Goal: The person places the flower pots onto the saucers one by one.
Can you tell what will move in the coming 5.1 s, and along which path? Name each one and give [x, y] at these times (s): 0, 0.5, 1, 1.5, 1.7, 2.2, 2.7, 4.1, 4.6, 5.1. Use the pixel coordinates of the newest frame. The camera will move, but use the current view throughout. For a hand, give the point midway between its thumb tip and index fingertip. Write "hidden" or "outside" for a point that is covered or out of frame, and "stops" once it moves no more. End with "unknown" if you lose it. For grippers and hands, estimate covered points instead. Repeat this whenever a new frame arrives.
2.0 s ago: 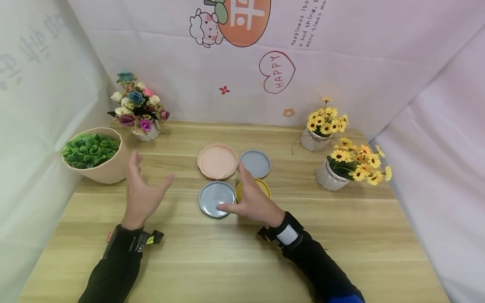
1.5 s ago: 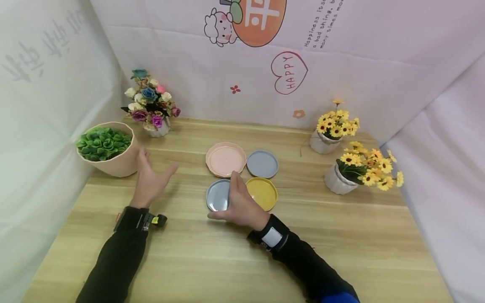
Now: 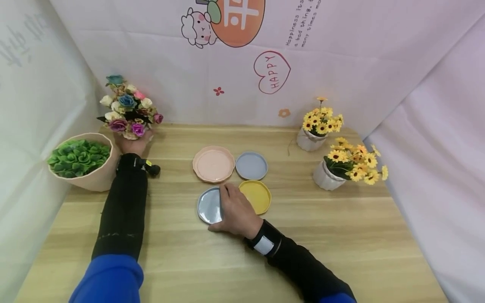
white pot of multicolored roses: [131, 113] [134, 116] [135, 122] [140, 128] [140, 131] [142, 138] [144, 145] [164, 158] [175, 160] [186, 162]
glossy gray saucer: [215, 205] [215, 206] [216, 205] [216, 205] [215, 205] [215, 205] [214, 205] [215, 205] [221, 206] [230, 204]
pink saucer: [214, 164] [214, 164] [214, 164] [214, 164] [214, 164] [214, 164] [214, 164] [214, 164] [217, 164] [224, 162]
yellow saucer: [254, 197] [254, 197] [254, 197] [254, 197] [254, 197] [254, 197] [254, 197] [254, 197] [262, 198] [270, 196]
left hand: [141, 116] [144, 124] [148, 128] [152, 136] [153, 137] [155, 146] [159, 152] [173, 171] [180, 176] unknown
right hand: [218, 207] [219, 207] [219, 206] [219, 206] [219, 206] [218, 206] [219, 206] [219, 208] [224, 208] [234, 207]

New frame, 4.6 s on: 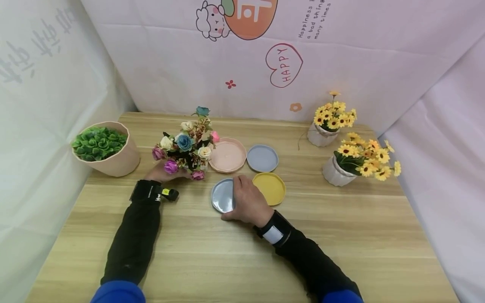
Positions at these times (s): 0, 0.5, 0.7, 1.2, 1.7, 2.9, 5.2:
white pot of multicolored roses: [186, 150] [197, 153] [201, 154] [210, 158] [214, 159] [231, 171] [215, 179]
glossy gray saucer: [229, 196] [238, 195] [242, 193] [247, 192] [248, 191] hidden hidden
pink saucer: [227, 156] [234, 154] [236, 154] [242, 153] stops
yellow saucer: [269, 189] [277, 188] [280, 188] [286, 187] stops
matte light blue saucer: [262, 158] [269, 158] [271, 157] [276, 156] stops
right hand: [232, 199] [242, 198] [246, 197] [251, 195] [252, 195] [242, 187] [227, 195]

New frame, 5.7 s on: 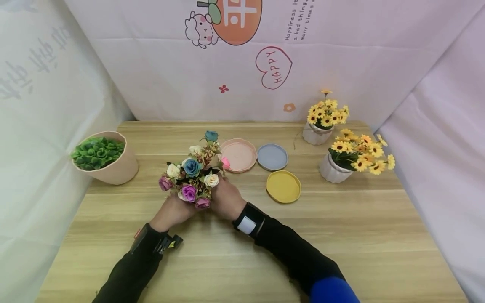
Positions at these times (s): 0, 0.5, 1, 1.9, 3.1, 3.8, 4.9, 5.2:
white pot of multicolored roses: [194, 173] [187, 163] [186, 151] [190, 129] [196, 115] stops
pink saucer: [237, 156] [237, 156] [237, 156] [237, 156] [237, 156] [237, 156] [234, 170] [234, 171]
left hand: [205, 194] [200, 178] [198, 167] [200, 148] [203, 131] [168, 152] [103, 154] [105, 151]
right hand: [211, 187] [213, 189] [206, 178] [204, 149] [212, 132] [235, 149] [235, 170] [235, 171]

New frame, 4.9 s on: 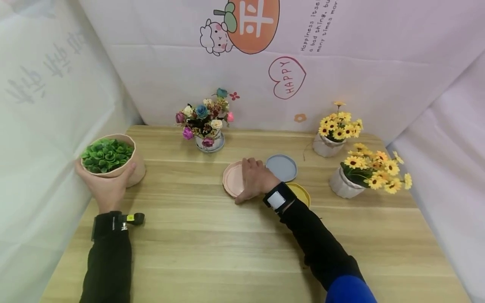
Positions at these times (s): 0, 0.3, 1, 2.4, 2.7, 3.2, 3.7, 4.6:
peach pot with green plant: [112, 160] [114, 158] [118, 158] [146, 157] [155, 157] [166, 159] [179, 162] [200, 170]
pink saucer: [242, 179] [242, 180] [243, 191] [244, 207] stops
left hand: [112, 159] [114, 156] [118, 156] [143, 156] [154, 158] [165, 159] [177, 161] [198, 170]
right hand: [243, 179] [244, 180] [244, 192] [245, 209] stops

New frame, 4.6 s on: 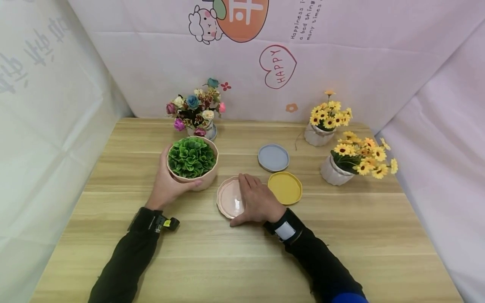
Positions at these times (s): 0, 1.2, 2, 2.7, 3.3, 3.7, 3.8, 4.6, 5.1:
peach pot with green plant: [192, 162] [201, 165] [211, 170] [229, 182] [235, 185] [237, 186] [238, 187] stops
left hand: [191, 162] [198, 165] [208, 170] [225, 182] [231, 186] [233, 188] [234, 188] [237, 189] [240, 192]
right hand: [239, 199] [239, 199] [239, 199] [238, 196] [245, 194] [251, 188] [253, 187] [253, 190] [253, 192]

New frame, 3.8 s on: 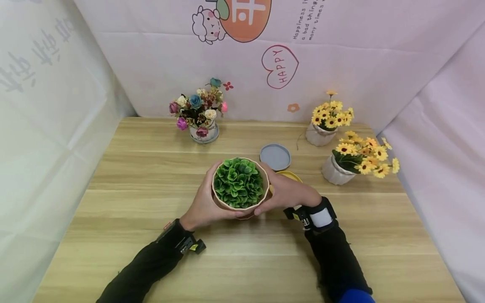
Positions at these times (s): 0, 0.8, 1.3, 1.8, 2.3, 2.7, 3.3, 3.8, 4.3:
peach pot with green plant: [240, 185] [241, 187] [243, 187] [242, 183] [241, 179] [240, 174] [239, 169] [239, 164] [239, 159]
pink saucer: [241, 203] hidden hidden [242, 202] [241, 199] [240, 194] [239, 189] [239, 184] [239, 179]
left hand: [236, 186] [239, 188] [242, 190] [242, 186] [242, 180] [241, 175] [240, 171] [240, 165] [238, 159]
right hand: [255, 185] [255, 189] [254, 191] [253, 188] [253, 182] [252, 176] [251, 171] [252, 165] [252, 161]

